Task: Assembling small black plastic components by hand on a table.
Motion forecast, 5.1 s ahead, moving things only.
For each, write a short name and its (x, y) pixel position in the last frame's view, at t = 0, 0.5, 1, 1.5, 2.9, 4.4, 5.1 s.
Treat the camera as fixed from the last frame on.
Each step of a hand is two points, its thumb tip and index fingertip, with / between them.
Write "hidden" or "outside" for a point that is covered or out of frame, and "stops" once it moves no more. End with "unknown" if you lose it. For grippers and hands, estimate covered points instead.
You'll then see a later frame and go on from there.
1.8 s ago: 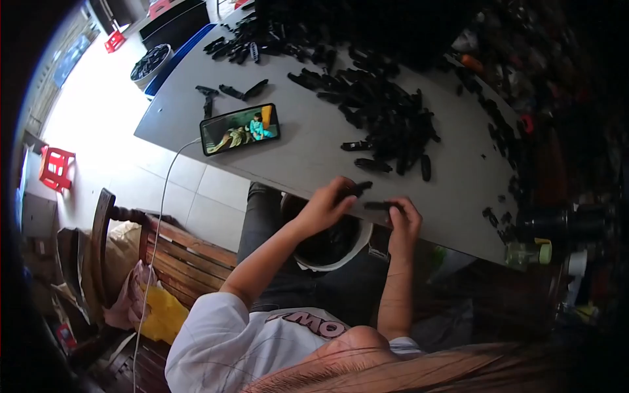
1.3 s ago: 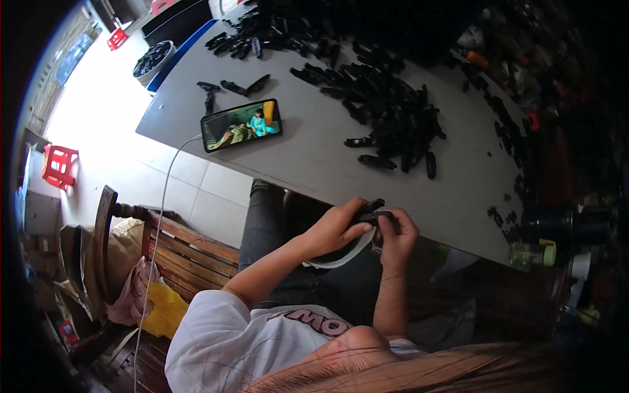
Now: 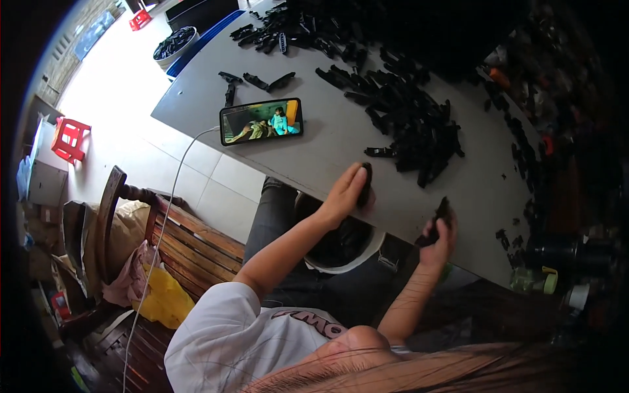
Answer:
long black plastic part: (364, 185) (385, 215) (380, 235) hidden hidden hidden hidden
short black plastic cover: (441, 211) (394, 227) (391, 237) hidden hidden hidden hidden
long black plastic part: (380, 152) (380, 152) (380, 152) hidden (373, 225) hidden hidden
short black plastic cover: hidden hidden hidden hidden hidden (402, 224) (436, 215)
left hand: (365, 171)/(376, 177) (387, 231)/(389, 209) (375, 248)/(385, 230) (378, 159)/(381, 148) (360, 239)/(367, 221) (394, 216)/(392, 202) (399, 176)/(406, 159)
right hand: (438, 220)/(445, 205) (397, 230)/(406, 217) (383, 245)/(386, 220) (415, 177)/(416, 167) (365, 239)/(377, 216) (405, 224)/(405, 220) (447, 197)/(448, 192)

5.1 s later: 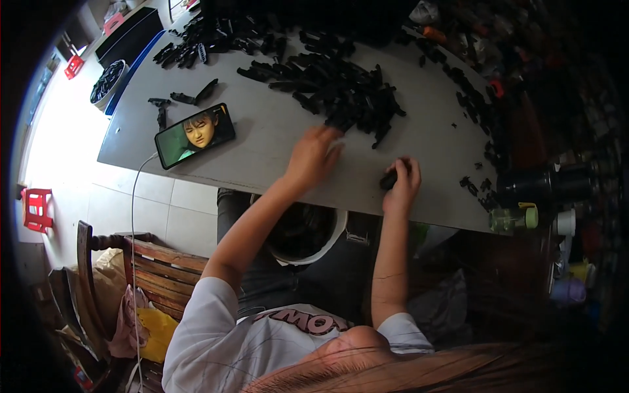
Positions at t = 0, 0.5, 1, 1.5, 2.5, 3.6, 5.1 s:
long black plastic part: hidden hidden (307, 130) (305, 129) (288, 134) (300, 135) (302, 165)
left hand: (340, 151)/(342, 133) (322, 134)/(325, 116) (306, 138)/(300, 120) (300, 136)/(299, 118) (283, 142)/(279, 120) (291, 140)/(295, 120) (298, 168)/(306, 160)
right hand: (395, 159)/(395, 154) (376, 122)/(378, 114) (370, 159)/(369, 153) (374, 186)/(371, 174) (479, 133)/(490, 137) (485, 148)/(495, 154) (379, 177)/(376, 159)

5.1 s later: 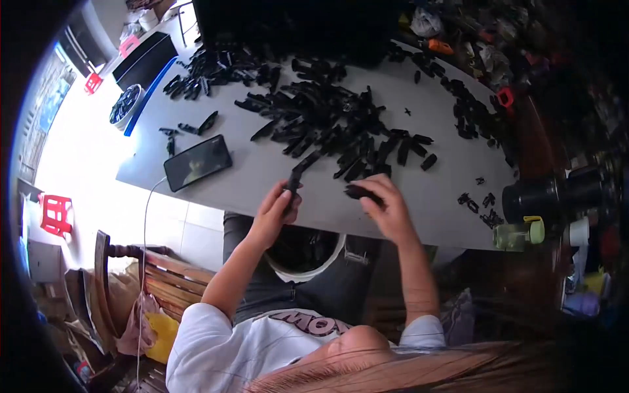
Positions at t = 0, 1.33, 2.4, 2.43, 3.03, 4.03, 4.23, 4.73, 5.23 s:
long black plastic part: hidden (314, 175) (325, 245) (326, 246) hidden hidden hidden hidden hidden
short black plastic cover: hidden (375, 186) (329, 251) (329, 253) hidden hidden hidden hidden hidden
long black plastic part: hidden hidden hidden hidden hidden (328, 210) (330, 213) (324, 224) hidden
left hand: (287, 193)/(297, 185) (310, 181)/(307, 168) (324, 262)/(328, 240) (323, 260)/(328, 239) (310, 155)/(309, 140) (335, 230)/(328, 202) (334, 231)/(330, 207) (327, 233)/(331, 215) (288, 160)/(301, 146)
right hand: (364, 200)/(360, 183) (369, 189)/(382, 179) (329, 247)/(336, 234) (327, 248)/(332, 236) (349, 183)/(359, 170) (350, 215)/(350, 213) (345, 219)/(348, 213) (332, 217)/(334, 207) (409, 184)/(415, 177)

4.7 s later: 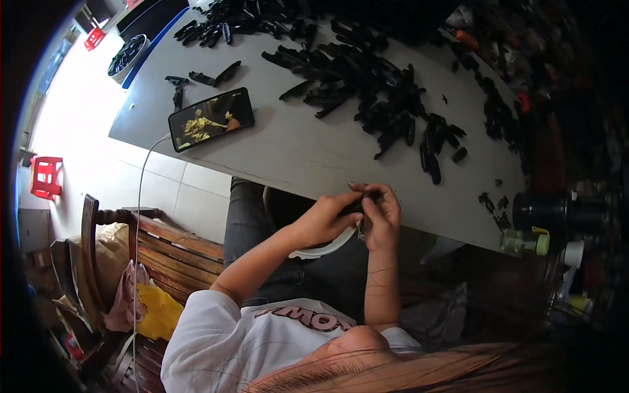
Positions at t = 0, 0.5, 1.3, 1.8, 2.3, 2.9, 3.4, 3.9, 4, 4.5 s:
white plastic bucket: (308, 219) (308, 219) (308, 219) (308, 219) (308, 219) (308, 219) (309, 223) (314, 233) (314, 234) (310, 230)
long black plastic part: hidden hidden (366, 160) (361, 179) (360, 183) (349, 221) hidden hidden hidden hidden
short black plastic cover: hidden hidden (401, 182) (373, 188) (369, 208) (362, 220) hidden hidden hidden hidden
left hand: (359, 215)/(364, 196) (319, 126)/(336, 113) (360, 175)/(356, 157) (362, 197)/(360, 178) (360, 204)/(356, 179) (345, 235)/(350, 216) (297, 234)/(301, 219) (310, 235)/(313, 227) (311, 221)/(316, 211) (301, 121)/(306, 107)
right hand: (366, 198)/(370, 187) (439, 174)/(446, 167) (395, 186)/(399, 178) (374, 192)/(375, 184) (353, 209)/(362, 198) (347, 222)/(359, 214) (329, 233)/(331, 227) (404, 165)/(404, 157) (407, 157)/(406, 144) (398, 161)/(401, 150)

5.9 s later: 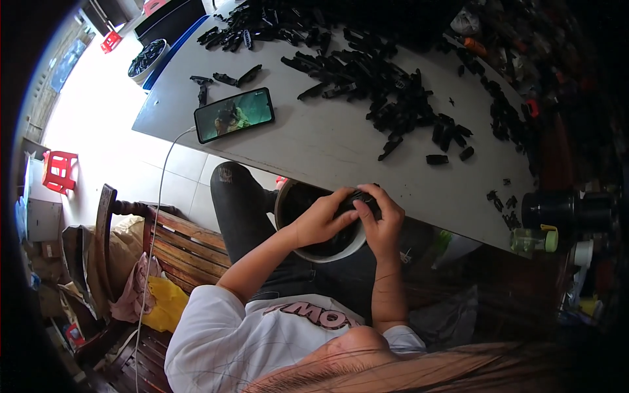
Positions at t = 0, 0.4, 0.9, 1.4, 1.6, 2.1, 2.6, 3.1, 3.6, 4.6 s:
long black plastic part: (356, 199) (359, 218) hidden hidden hidden hidden hidden hidden hidden hidden
short black plastic cover: (368, 203) (374, 219) (383, 213) (429, 202) hidden hidden hidden hidden hidden hidden
long black plastic part: (390, 147) (390, 147) (390, 147) (390, 147) (390, 147) (367, 155) (369, 188) (362, 207) hidden hidden
short black plastic cover: (437, 159) (437, 159) (437, 159) (437, 159) (437, 159) (405, 187) (387, 201) (377, 208) hidden hidden
left hand: (351, 215)/(358, 189) (352, 229)/(358, 210) (320, 320)/(331, 346) (307, 308)/(327, 334) (367, 189)/(384, 179) (359, 163)/(359, 153) (361, 199)/(363, 181) (353, 219)/(361, 203) (342, 100)/(342, 81) (338, 149)/(347, 135)
right hand: (358, 199)/(367, 184) (360, 218)/(371, 211) (394, 206)/(391, 203) (433, 186)/(436, 177) (441, 166)/(445, 152) (400, 192)/(408, 177) (373, 196)/(377, 197) (364, 213)/(371, 205) (386, 188)/(387, 181) (403, 169)/(409, 151)

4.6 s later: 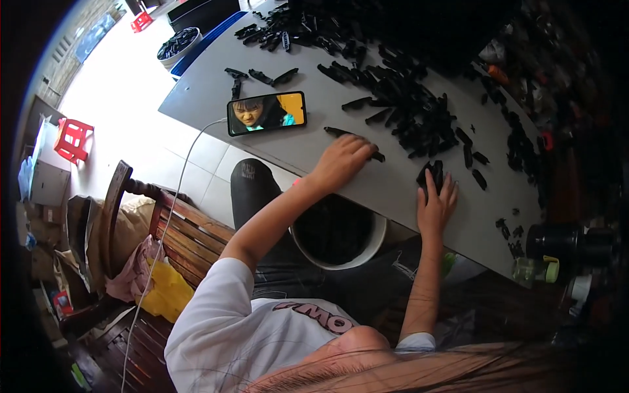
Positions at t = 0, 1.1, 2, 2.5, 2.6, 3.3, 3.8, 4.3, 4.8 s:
long black plastic part: (370, 151) (380, 218) hidden hidden hidden hidden hidden hidden hidden
long black plastic part: (340, 133) (340, 133) (364, 169) (383, 198) (383, 205) hidden hidden hidden hidden
short black plastic cover: (429, 174) (435, 177) (417, 181) (390, 209) (392, 212) hidden hidden hidden hidden
long black plastic part: (357, 103) (357, 103) (357, 103) (357, 103) (357, 103) (359, 104) (353, 174) (375, 188) (380, 214)
short black plastic cover: hidden hidden hidden (437, 182) (437, 182) (443, 184) (424, 197) (398, 210) (392, 222)
left hand: (363, 161)/(373, 148) (374, 228)/(380, 211) (366, 176)/(363, 171) (378, 215)/(384, 200) (377, 219)/(387, 203) (366, 123)/(364, 114) (357, 146)/(364, 153) (374, 201)/(375, 191) (376, 231)/(382, 212)
right hand: (421, 188)/(428, 171) (382, 222)/(392, 207) (418, 180)/(426, 170) (392, 205)/(406, 182) (392, 211)/(400, 186) (438, 178)/(450, 181) (423, 200)/(421, 190) (400, 210)/(403, 201) (383, 219)/(396, 202)

